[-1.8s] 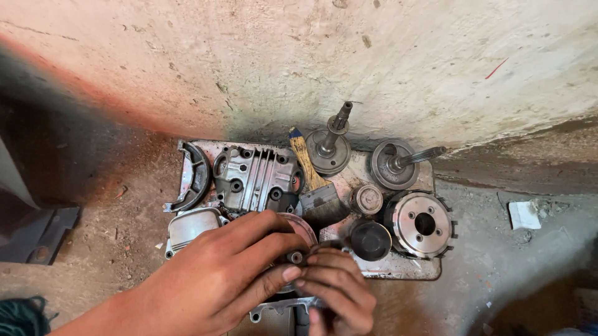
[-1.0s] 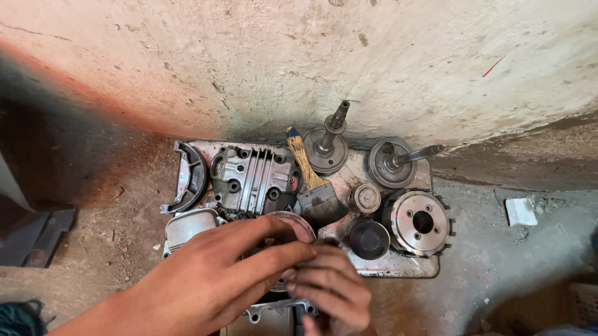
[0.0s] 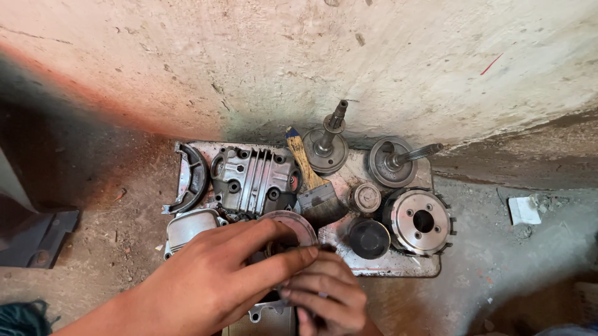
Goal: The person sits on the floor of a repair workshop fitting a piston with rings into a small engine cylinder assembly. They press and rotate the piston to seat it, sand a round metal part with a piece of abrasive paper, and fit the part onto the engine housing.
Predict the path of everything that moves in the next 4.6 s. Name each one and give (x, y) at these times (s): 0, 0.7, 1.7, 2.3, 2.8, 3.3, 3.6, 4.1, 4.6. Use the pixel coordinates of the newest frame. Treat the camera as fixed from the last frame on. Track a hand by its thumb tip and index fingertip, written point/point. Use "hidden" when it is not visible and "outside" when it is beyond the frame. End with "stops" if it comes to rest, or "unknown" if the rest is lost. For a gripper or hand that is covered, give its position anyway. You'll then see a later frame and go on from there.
dark piece of abrasive paper: (316, 256) (315, 258) (315, 247) (313, 239) (310, 257) (307, 264) (310, 251) (309, 261) (310, 258)
left hand: (269, 292)/(310, 250) (274, 284)/(308, 248) (273, 283)/(311, 245) (263, 297)/(302, 250) (278, 284)/(295, 252) (280, 287)/(295, 254) (284, 284)/(297, 251) stops
right hand: (297, 303)/(289, 290) (288, 317)/(282, 292) (303, 297)/(291, 281) (300, 291)/(295, 267) (288, 322)/(280, 292) (279, 325)/(276, 305) (297, 306)/(290, 283) (283, 319)/(277, 299) (289, 304)/(284, 294)

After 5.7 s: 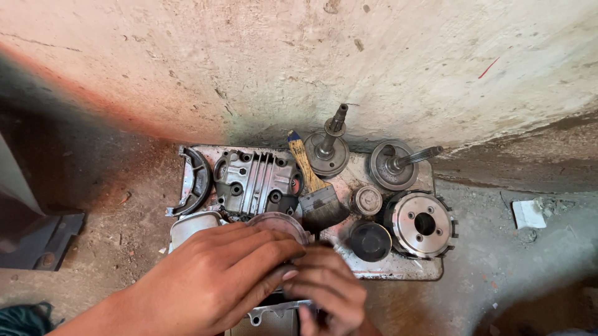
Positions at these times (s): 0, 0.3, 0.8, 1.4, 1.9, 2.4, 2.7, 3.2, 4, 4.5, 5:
dark piece of abrasive paper: (313, 249) (310, 239) (310, 239) (310, 251) (311, 246) (309, 262) (311, 247) (294, 276) (286, 273) (288, 265) (298, 254)
left hand: (286, 281)/(289, 251) (285, 280)/(293, 248) (287, 282)/(291, 252) (284, 281)/(287, 254) (284, 285)/(287, 260) (282, 284)/(288, 259) (284, 284)/(289, 259) (271, 285)/(297, 245) (267, 273)/(284, 236) stops
right hand: (297, 302)/(290, 283) (308, 275)/(300, 265) (305, 286)/(301, 267) (302, 298)/(293, 282) (303, 298)/(295, 275) (287, 324)/(281, 302) (302, 301)/(294, 277) (291, 330)/(284, 304) (290, 313)/(283, 294) (301, 294)/(292, 278) (311, 274)/(303, 259)

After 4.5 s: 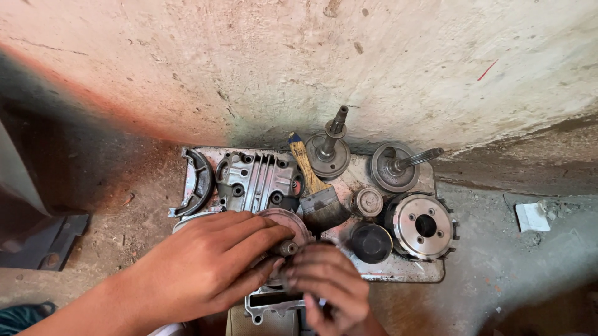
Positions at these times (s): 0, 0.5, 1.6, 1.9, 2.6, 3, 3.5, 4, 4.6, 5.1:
dark piece of abrasive paper: (290, 264) (299, 253) (288, 266) (288, 269) (297, 257) (299, 255) (286, 276) (285, 276) (295, 259) (291, 262)
left hand: (269, 272)/(283, 232) (273, 272)/(283, 235) (268, 269)/(297, 235) (267, 275)/(295, 244) stops
right hand: (303, 293)/(293, 278) (313, 273)/(305, 258) (307, 292)/(295, 279) (311, 298)/(294, 284) (310, 281)/(301, 271) (312, 277)/(303, 267) (298, 301)/(293, 295) (297, 299)/(294, 292) (310, 268)/(305, 266) (307, 283)/(300, 277)

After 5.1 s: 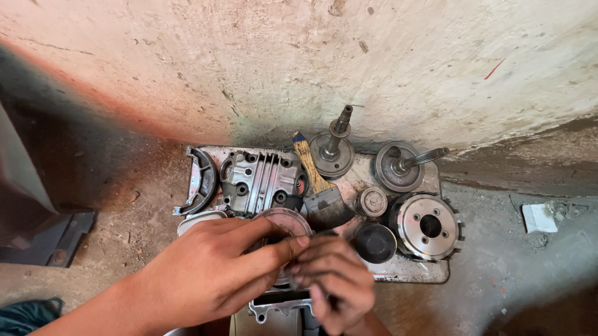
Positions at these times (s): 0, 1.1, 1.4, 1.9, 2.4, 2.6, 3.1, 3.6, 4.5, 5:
dark piece of abrasive paper: (294, 262) (299, 258) (289, 276) (288, 268) (297, 257) (289, 277) (287, 279) (291, 272) (295, 261) (296, 260)
right hand: (310, 283)/(303, 277) (312, 276)/(306, 271) (300, 295)/(296, 290) (299, 289)/(297, 285) (305, 273)/(304, 262) (285, 312)/(288, 294) (292, 309)/(289, 294) (304, 295)/(299, 289) (309, 281)/(305, 273) (310, 282)/(301, 269)

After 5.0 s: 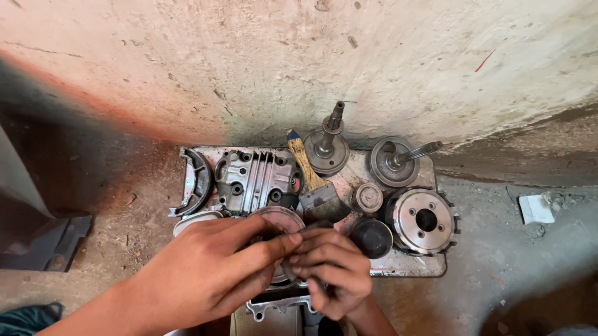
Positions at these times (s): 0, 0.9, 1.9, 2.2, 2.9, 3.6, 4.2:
dark piece of abrasive paper: (292, 258) (287, 265) (283, 275) (291, 261) (293, 258) (282, 275) (293, 258)
right hand: (307, 279)/(298, 266) (302, 284)/(295, 279) (294, 303)/(288, 293) (309, 283)/(300, 274) (310, 273)/(300, 266) (295, 304)/(288, 290) (312, 271)/(304, 265)

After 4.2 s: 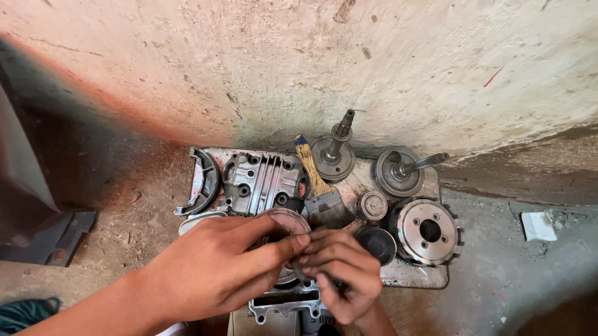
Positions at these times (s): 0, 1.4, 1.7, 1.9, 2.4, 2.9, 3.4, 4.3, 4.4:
dark piece of abrasive paper: (300, 260) (292, 269) (293, 262) (289, 275) (288, 269) (292, 262) (302, 247) (295, 259) (288, 271)
left hand: (280, 270)/(299, 246) (283, 271)/(299, 245) (281, 269)/(299, 241) (280, 274)/(299, 242) (276, 268)/(290, 236) (274, 267)/(293, 235) (274, 266)/(293, 231) (275, 266)/(292, 235) (276, 268)/(293, 237)
right hand: (318, 273)/(311, 268) (299, 295)/(296, 284) (305, 279)/(301, 273) (294, 304)/(292, 287) (299, 291)/(295, 287) (303, 278)/(300, 272) (315, 261)/(310, 254) (306, 283)/(304, 270) (291, 303)/(293, 290)

